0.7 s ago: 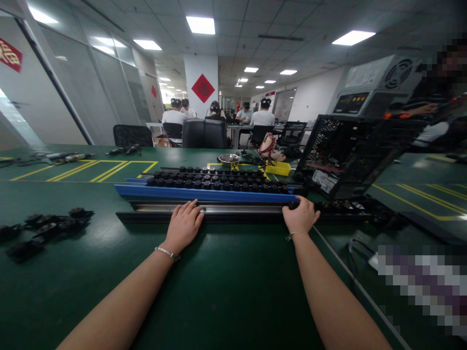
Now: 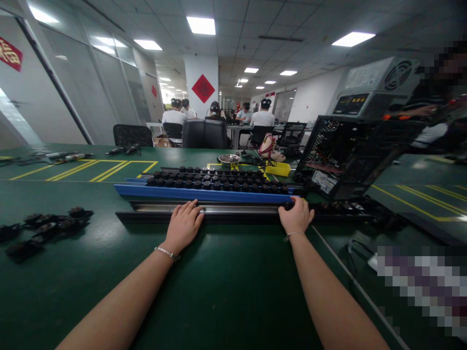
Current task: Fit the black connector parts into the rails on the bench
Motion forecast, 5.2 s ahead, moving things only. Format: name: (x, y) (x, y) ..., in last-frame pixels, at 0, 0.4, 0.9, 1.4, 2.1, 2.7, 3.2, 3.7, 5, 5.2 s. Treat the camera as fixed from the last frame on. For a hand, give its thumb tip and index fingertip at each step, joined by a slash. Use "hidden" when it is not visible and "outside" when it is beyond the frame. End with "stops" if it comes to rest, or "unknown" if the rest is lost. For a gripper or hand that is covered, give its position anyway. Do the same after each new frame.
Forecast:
small black connector: (290, 205) (288, 205) (286, 205) (284, 205) (279, 205) (275, 206) (273, 206) (271, 206) (267, 206) (267, 206)
right hand: (284, 207)/(290, 199) (282, 207)/(289, 197) (281, 207)/(287, 197) (279, 207)/(284, 197) (275, 207)/(280, 197) (270, 206)/(275, 197) (268, 206)/(272, 197) (267, 206)/(271, 198) (261, 206)/(266, 198) (261, 205)/(265, 198)

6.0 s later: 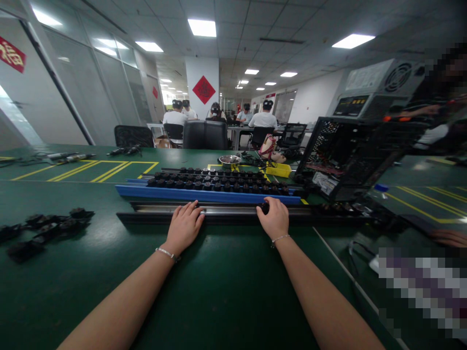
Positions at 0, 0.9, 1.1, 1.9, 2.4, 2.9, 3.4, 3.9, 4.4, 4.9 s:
small black connector: (265, 207) (259, 208) (258, 208) (250, 209) (246, 208) (239, 208) (235, 208) (230, 208) (226, 208) (222, 208)
left hand: (203, 217)/(204, 210) (203, 216)/(204, 210) (203, 216)/(204, 210) (203, 216)/(204, 210) (203, 216)/(204, 210) (203, 216)/(204, 210) (204, 216)/(204, 210) (204, 217)/(203, 206) (215, 224)/(216, 207) (228, 228)/(230, 211)
right hand: (260, 207)/(263, 200) (254, 208)/(256, 201) (253, 208)/(255, 201) (248, 213)/(248, 203) (250, 212)/(251, 202) (245, 216)/(244, 213) (244, 218)/(240, 213) (240, 221)/(236, 213) (238, 223)/(232, 212) (236, 226)/(230, 212)

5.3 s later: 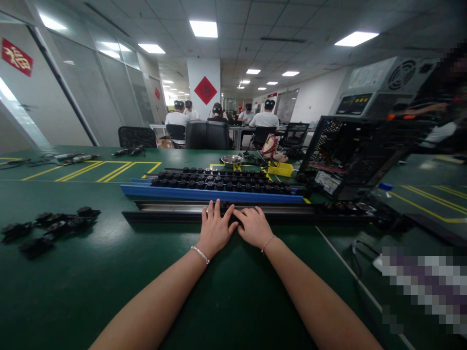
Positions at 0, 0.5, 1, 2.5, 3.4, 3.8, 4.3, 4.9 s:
small black connector: (224, 208) (225, 208) (223, 207) (215, 207) (203, 206) (200, 206) (193, 205) (186, 204)
left hand: (236, 222)/(233, 205) (235, 223)/(232, 207) (233, 224)/(231, 208) (225, 220)/(223, 208) (220, 217)/(212, 202) (216, 214)/(207, 202) (209, 211)/(200, 201) (202, 208)/(193, 200)
right hand: (239, 225)/(232, 211) (238, 220)/(234, 211) (189, 254)/(188, 253) unknown

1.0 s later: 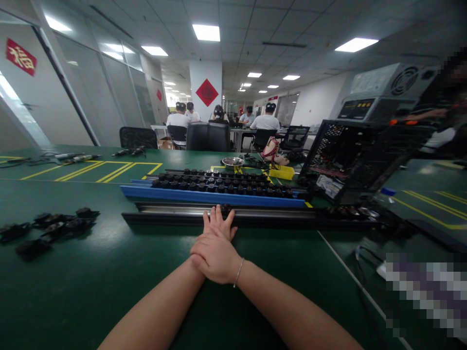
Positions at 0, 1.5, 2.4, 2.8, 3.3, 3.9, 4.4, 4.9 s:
small black connector: (224, 210) (216, 210) (204, 209) (201, 209) (194, 207) (187, 206) (186, 206) (182, 206)
left hand: (234, 228)/(232, 211) (226, 223)/(224, 211) (222, 220)/(213, 205) (217, 218)/(208, 205) (211, 214)/(201, 204) (203, 211)/(194, 202) (201, 210)/(192, 202) (198, 209)/(190, 202)

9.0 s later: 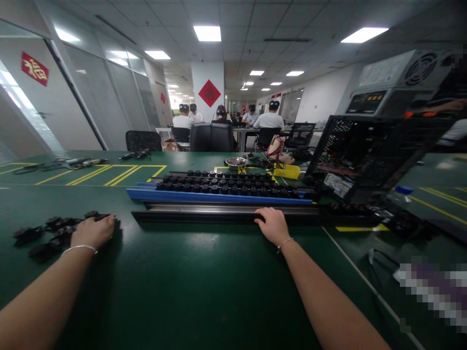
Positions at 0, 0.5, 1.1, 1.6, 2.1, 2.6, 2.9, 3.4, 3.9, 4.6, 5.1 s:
small black connector: hidden hidden (333, 208) (332, 209) (330, 209) (326, 209) (324, 209) (323, 209) (321, 209) (319, 209) (316, 209)
right hand: (257, 219)/(254, 215) (256, 219)/(254, 215) (328, 209)/(336, 202) (328, 210)/(331, 204) (324, 209)/(329, 203) (319, 209)/(325, 204) (317, 209)/(323, 204) (315, 209)/(321, 203) (314, 209)/(319, 204) (312, 208)/(318, 205) (309, 208)/(314, 205)

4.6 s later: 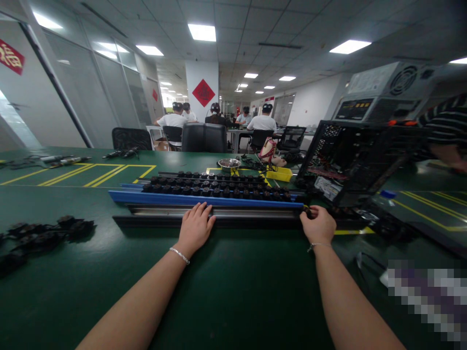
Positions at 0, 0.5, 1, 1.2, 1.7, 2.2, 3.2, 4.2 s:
small black connector: (311, 213) (308, 213) (304, 212) (303, 212) (300, 212) (297, 212) (291, 212) (283, 211)
right hand: (305, 212)/(310, 208) (302, 212)/(306, 209) (298, 212)/(303, 209) (297, 212)/(302, 209) (294, 212)/(300, 209) (292, 212)/(299, 207) (286, 212)/(291, 209) (277, 212)/(283, 208)

